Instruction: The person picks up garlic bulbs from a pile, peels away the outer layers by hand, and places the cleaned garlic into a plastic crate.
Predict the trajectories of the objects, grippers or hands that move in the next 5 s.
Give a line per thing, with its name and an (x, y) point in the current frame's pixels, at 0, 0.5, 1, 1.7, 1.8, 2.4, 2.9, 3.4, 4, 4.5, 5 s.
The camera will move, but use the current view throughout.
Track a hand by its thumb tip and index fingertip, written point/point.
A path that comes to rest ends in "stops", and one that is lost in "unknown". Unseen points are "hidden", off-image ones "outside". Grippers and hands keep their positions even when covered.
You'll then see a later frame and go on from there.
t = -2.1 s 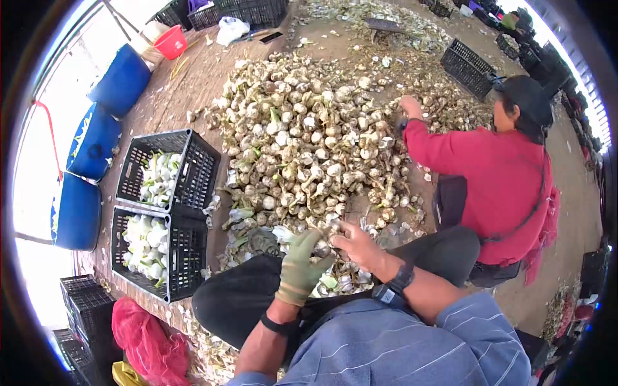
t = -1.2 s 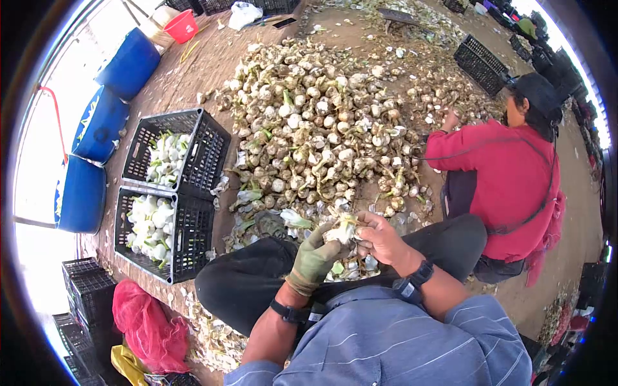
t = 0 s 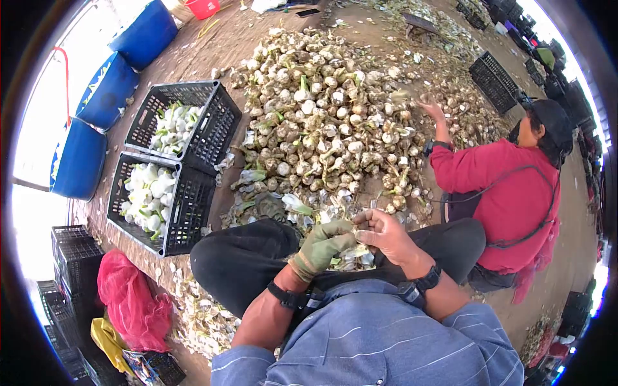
garlic bulb: (351, 234) (328, 228) (344, 230) (343, 222) (343, 218) (340, 230) (333, 236) (342, 229) (329, 222) (322, 227) (329, 219)
left hand: (351, 238)/(357, 234) (316, 207)/(333, 210) (356, 238)/(345, 212) (353, 231)/(348, 213) (352, 228)/(345, 208) (336, 215)/(346, 215) (325, 217)/(348, 223) (340, 220)/(345, 225) (333, 214)/(333, 212) (310, 213)/(329, 207) (328, 215)/(330, 205)
right hand: (359, 234)/(355, 222) (361, 231)/(361, 230) (355, 228)/(352, 218) (358, 227)/(357, 215) (354, 218)/(354, 210) (349, 239)/(353, 228) (383, 200)/(385, 197) (349, 233)/(353, 228) (341, 235)/(344, 232) (385, 223)/(374, 226) (335, 233)/(337, 209)

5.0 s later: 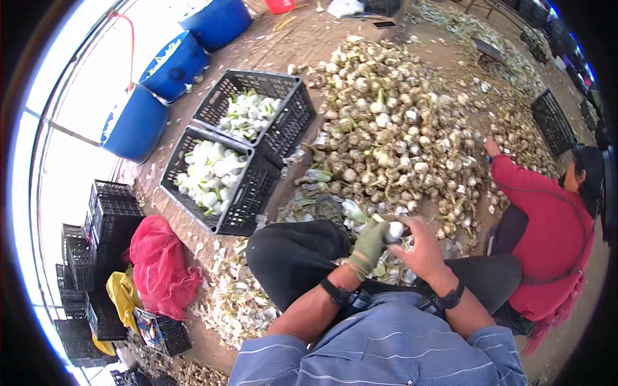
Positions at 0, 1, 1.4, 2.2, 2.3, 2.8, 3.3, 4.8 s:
garlic bulb: hidden hidden hidden (404, 228) (404, 231) (398, 233) (404, 233) (384, 231)
left hand: (393, 228)/(395, 219) (370, 209)/(372, 205) (390, 208)/(391, 208) (412, 241)/(400, 211) (410, 241)/(398, 211) (407, 246)/(393, 215) (412, 247)/(404, 215) (369, 207)/(389, 218)
right hand: (397, 246)/(404, 224) (440, 212)/(442, 213) (450, 212)/(450, 210) (418, 222)/(415, 215) (417, 225)/(415, 216) (412, 228)/(410, 217) (418, 232)/(422, 217) (457, 261)/(463, 242)

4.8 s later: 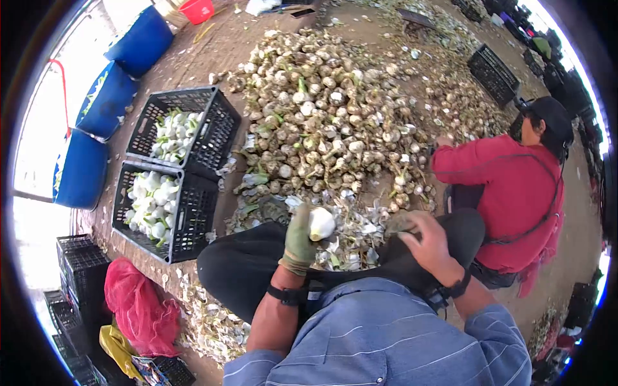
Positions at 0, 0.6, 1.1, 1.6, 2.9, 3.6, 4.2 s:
garlic bulb: (321, 223) (319, 219) (322, 220) (325, 220) (349, 227) (350, 243) (362, 235)
left hand: (299, 203)/(323, 209) (295, 201)/(323, 207) (302, 202)/(327, 211) (304, 203)/(329, 212) (341, 224)/(353, 212) (357, 251)/(357, 230) (355, 242)/(362, 223)
right hand: (409, 236)/(410, 215) (463, 277)/(455, 273) (459, 274)/(450, 269) (464, 269)/(459, 266) (456, 246)/(454, 236) (370, 241)/(375, 234) (382, 220)/(380, 218)

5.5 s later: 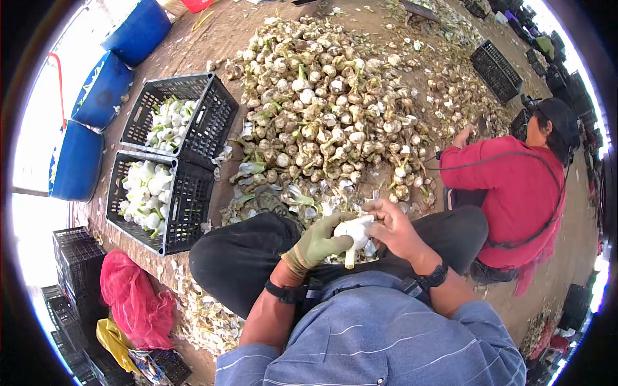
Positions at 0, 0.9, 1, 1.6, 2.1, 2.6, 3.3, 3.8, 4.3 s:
garlic bulb: (352, 234) (333, 216) (328, 210) (303, 191) hidden hidden hidden hidden hidden
garlic bulb: hidden hidden hidden hidden hidden (376, 169) (382, 215) (388, 230) (387, 242)
left hand: (350, 240)/(357, 222) (328, 212)/(321, 194) (310, 206)/(311, 194) (272, 202)/(281, 199) (299, 176)/(306, 177) (337, 179)/(333, 174) (389, 226)/(384, 199) (391, 243)/(392, 214) (382, 231)/(389, 222)
right hand: (368, 220)/(366, 220) (334, 230)/(327, 200) (332, 216)/(326, 196) (300, 193)/(292, 189) (380, 174)/(386, 176) (381, 163)/(381, 164) (388, 210)/(380, 199) (400, 230)/(389, 209) (399, 248)/(398, 233)

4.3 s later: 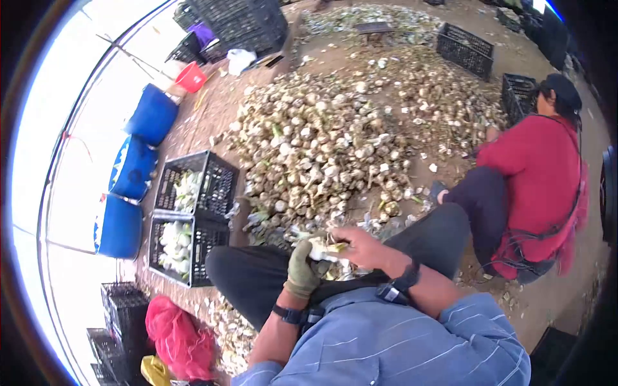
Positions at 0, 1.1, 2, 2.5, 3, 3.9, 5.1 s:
garlic bulb: (317, 249) (296, 248) (284, 248) (292, 251) (288, 252) (289, 241) hidden
left hand: (306, 239)/(322, 233) (297, 248)/(304, 243) (283, 247)/(290, 243) (293, 255)/(296, 243) (292, 255)/(294, 245) (287, 247)/(281, 230) (279, 195)/(276, 189)
right hand: (327, 252)/(328, 240) (303, 244)/(305, 240) (294, 249)/(294, 244) (297, 220)/(299, 216) (293, 250)/(295, 245) (290, 233)/(293, 226) (382, 203)/(384, 198)

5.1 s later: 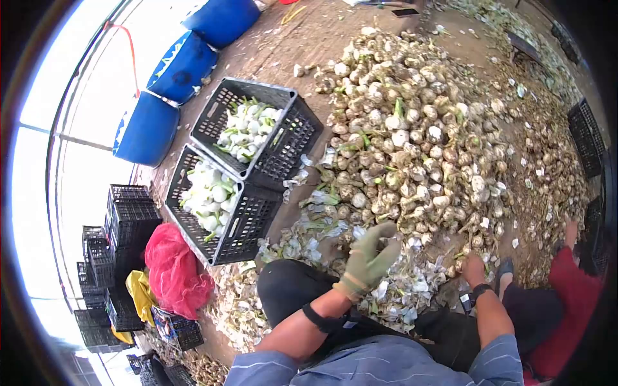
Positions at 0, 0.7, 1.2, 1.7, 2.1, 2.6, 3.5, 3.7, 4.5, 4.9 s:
garlic bulb: hidden (395, 293) (371, 309) (366, 307) (357, 318) (361, 313) (367, 314) stops
left hand: (397, 246)/(393, 229) (390, 310)/(394, 273) (367, 332)/(381, 293) (360, 322)/(378, 292) (340, 331)/(372, 301) (346, 319)/(368, 297) (365, 306)/(378, 293) (364, 305)/(379, 295) (358, 314)/(373, 303) (362, 311)/(370, 295)
right hand: (464, 261)/(468, 257) (406, 288)/(409, 275) (393, 308)/(393, 304) (379, 318)/(385, 304) (398, 310)/(397, 308) (394, 333)/(390, 315) (374, 328)/(376, 325) (396, 331)/(390, 326) (372, 325)/(381, 309) (372, 328)/(383, 320)

